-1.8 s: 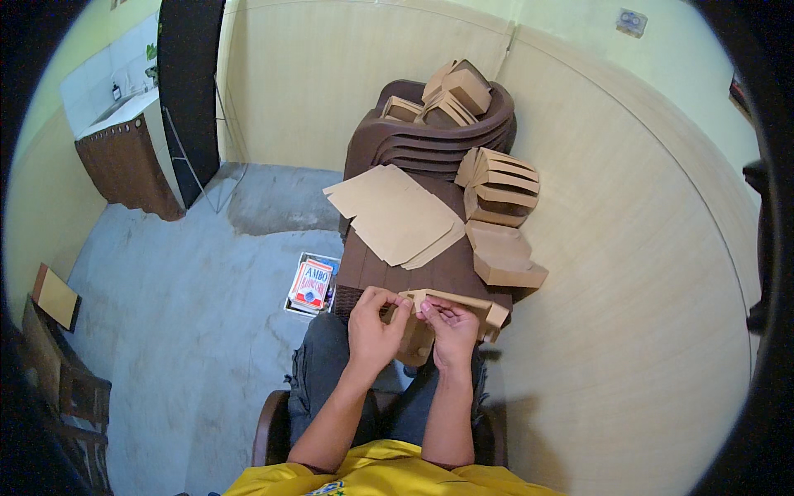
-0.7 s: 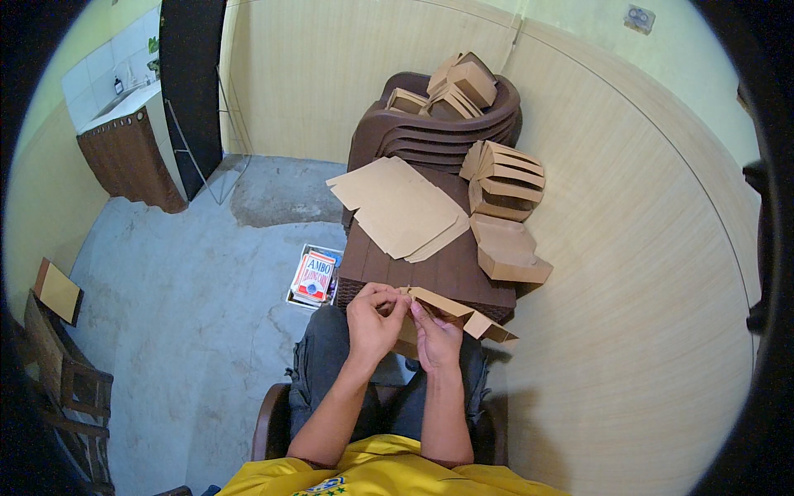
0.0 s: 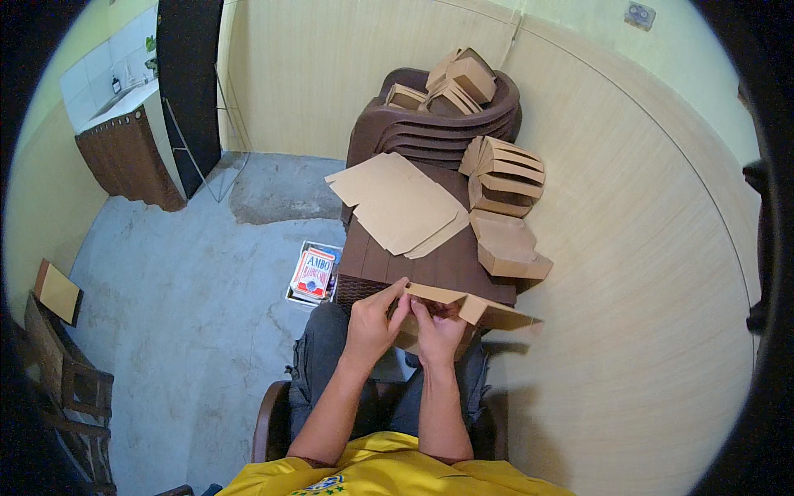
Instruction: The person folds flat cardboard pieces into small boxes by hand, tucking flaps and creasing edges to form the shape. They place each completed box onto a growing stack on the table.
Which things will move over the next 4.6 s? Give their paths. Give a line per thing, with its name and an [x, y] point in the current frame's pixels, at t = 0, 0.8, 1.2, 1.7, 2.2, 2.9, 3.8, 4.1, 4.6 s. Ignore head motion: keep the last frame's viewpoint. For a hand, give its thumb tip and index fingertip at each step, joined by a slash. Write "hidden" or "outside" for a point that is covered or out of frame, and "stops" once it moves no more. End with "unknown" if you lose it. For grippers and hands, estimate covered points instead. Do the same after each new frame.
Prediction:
brown cardboard clamshell box: [462, 312] [418, 293] [418, 311] [403, 306] [405, 308] [411, 305] [412, 318] [417, 333] [417, 312]
left hand: [406, 300]/[401, 281] [368, 286]/[363, 278] [366, 295]/[352, 281] [360, 289]/[355, 280] [364, 294]/[356, 295] [367, 288]/[362, 287] [392, 280]/[364, 251] [435, 286]/[434, 267] [423, 289]/[422, 275]
right hand: [412, 300]/[421, 291] [419, 310]/[429, 314] [460, 287]/[471, 275] [455, 291]/[460, 293] [452, 292]/[460, 306] [464, 290]/[463, 295] [451, 298]/[462, 292] [447, 299]/[452, 294] [436, 296]/[451, 278]

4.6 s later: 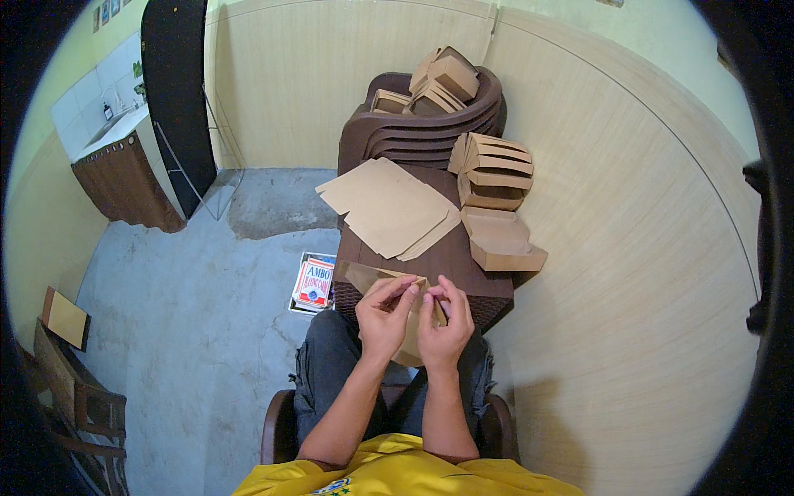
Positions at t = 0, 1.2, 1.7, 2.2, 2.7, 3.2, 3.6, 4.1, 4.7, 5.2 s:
brown cardboard clamshell box: [409, 312] [401, 329] [403, 330] [407, 335] [381, 319] [357, 317] [372, 296] [432, 263] [428, 282] [409, 261]
left hand: [414, 290]/[413, 276] [417, 302]/[418, 289] [419, 305]/[420, 292] [421, 306]/[423, 294] [413, 305]/[408, 291] [410, 311]/[397, 302] [417, 296]/[414, 291] [416, 289]/[419, 281] [431, 297]/[434, 291] [440, 327]/[449, 322]
right hand: [427, 296]/[441, 277] [431, 298]/[438, 305] [438, 298]/[444, 311] [434, 298]/[444, 313] [421, 301]/[435, 318] [426, 315]/[435, 310] [436, 298]/[443, 291] [421, 300]/[432, 294] [425, 300]/[444, 278] [464, 286]/[473, 250]

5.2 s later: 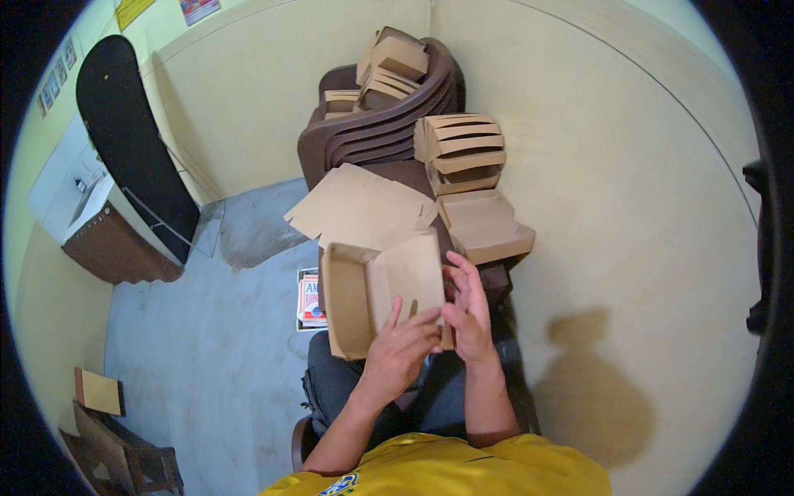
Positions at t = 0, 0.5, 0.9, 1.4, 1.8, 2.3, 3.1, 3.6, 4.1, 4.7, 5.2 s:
brown cardboard clamshell box: [378, 288] [371, 270] [368, 278] [362, 282] [362, 291] [364, 288] [352, 292] [343, 279] [343, 288] [341, 286] [350, 273]
left hand: [426, 346]/[434, 339] [413, 308]/[410, 288] [415, 319]/[412, 313] [407, 315]/[406, 304] [411, 316]/[413, 307] [412, 314]/[411, 305] [410, 316]/[403, 303] [405, 305]/[400, 293] [408, 306]/[405, 298] [410, 310]/[406, 303] [402, 303]/[404, 299]
right hand: [439, 306]/[446, 258] [429, 298]/[445, 278] [430, 291]/[429, 289] [420, 308]/[423, 291] [420, 313]/[425, 287] [425, 312]/[423, 291] [416, 304]/[417, 300] [417, 302]/[414, 300] [417, 303]/[415, 302] [415, 303]/[414, 300] [406, 313]/[410, 299]

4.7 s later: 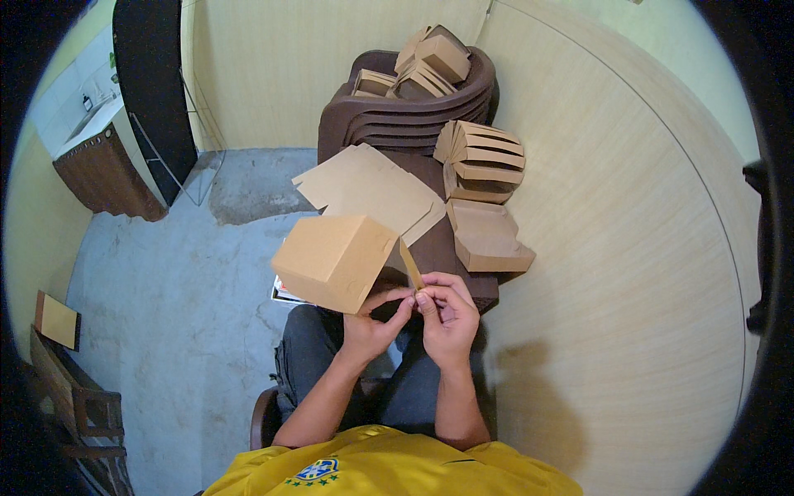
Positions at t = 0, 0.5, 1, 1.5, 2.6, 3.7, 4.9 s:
brown cardboard clamshell box: [347, 260] [358, 250] [349, 253] [352, 241] [378, 275] [391, 266] [489, 233]
left hand: [411, 299]/[408, 292] [403, 291]/[405, 288] [406, 293]/[409, 288] [392, 293]/[390, 285] [332, 277]/[344, 263] [379, 297]/[368, 278] [461, 277]/[459, 255]
right hand: [418, 294]/[417, 291] [406, 302]/[413, 288] [407, 305]/[415, 281] [405, 312]/[412, 275] [432, 315]/[448, 266] [423, 244]/[426, 255] [465, 275]/[465, 265]

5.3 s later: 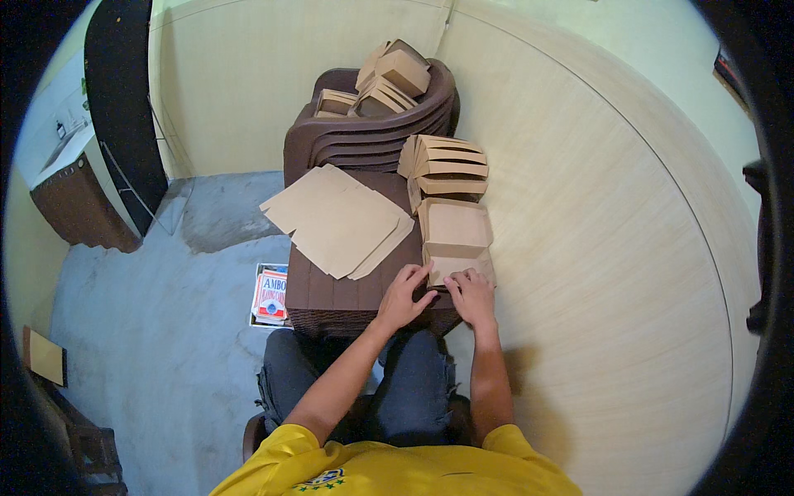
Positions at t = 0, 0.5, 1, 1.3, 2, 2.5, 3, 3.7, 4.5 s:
flat die-cut cardboard sheet: [333, 218] [335, 218] [334, 218] [335, 244] [341, 247] [317, 242] [320, 257] [325, 251] [321, 244]
left hand: [429, 290]/[427, 264] [353, 283]/[338, 250] [345, 288]/[319, 256] [316, 313]/[312, 276] [329, 276]/[331, 266] [338, 287]/[341, 276] [352, 302]/[342, 307] [367, 281]/[363, 256] [369, 274]/[367, 255]
right hand: [447, 280]/[453, 277] [381, 265]/[386, 244] [368, 223]/[394, 213] [371, 298]/[392, 269] [377, 278]/[385, 257] [373, 280]/[372, 268] [396, 256]/[407, 242] [386, 274]/[389, 253] [366, 291]/[385, 259]

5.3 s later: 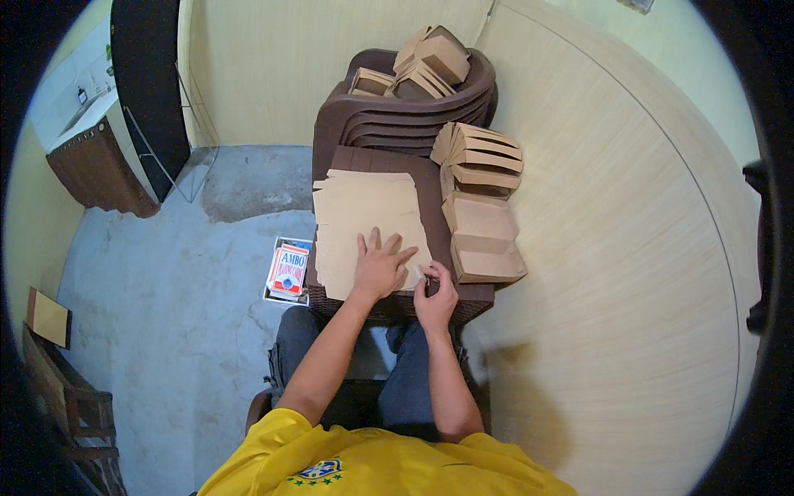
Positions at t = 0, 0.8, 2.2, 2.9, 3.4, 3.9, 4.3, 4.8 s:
flat die-cut cardboard sheet: [368, 232] [370, 229] [362, 243] [363, 249] stops
left hand: [403, 265]/[412, 249] [400, 272]/[407, 248] [395, 270]/[388, 236] [389, 227]/[380, 198] [387, 234]/[387, 209] stops
right hand: [423, 278]/[435, 261] [412, 264]/[425, 266] [381, 244]/[404, 233] [400, 209]/[403, 209] [386, 240]/[399, 224] [403, 194]/[406, 182] [393, 202]/[402, 176] [388, 194]/[408, 186]

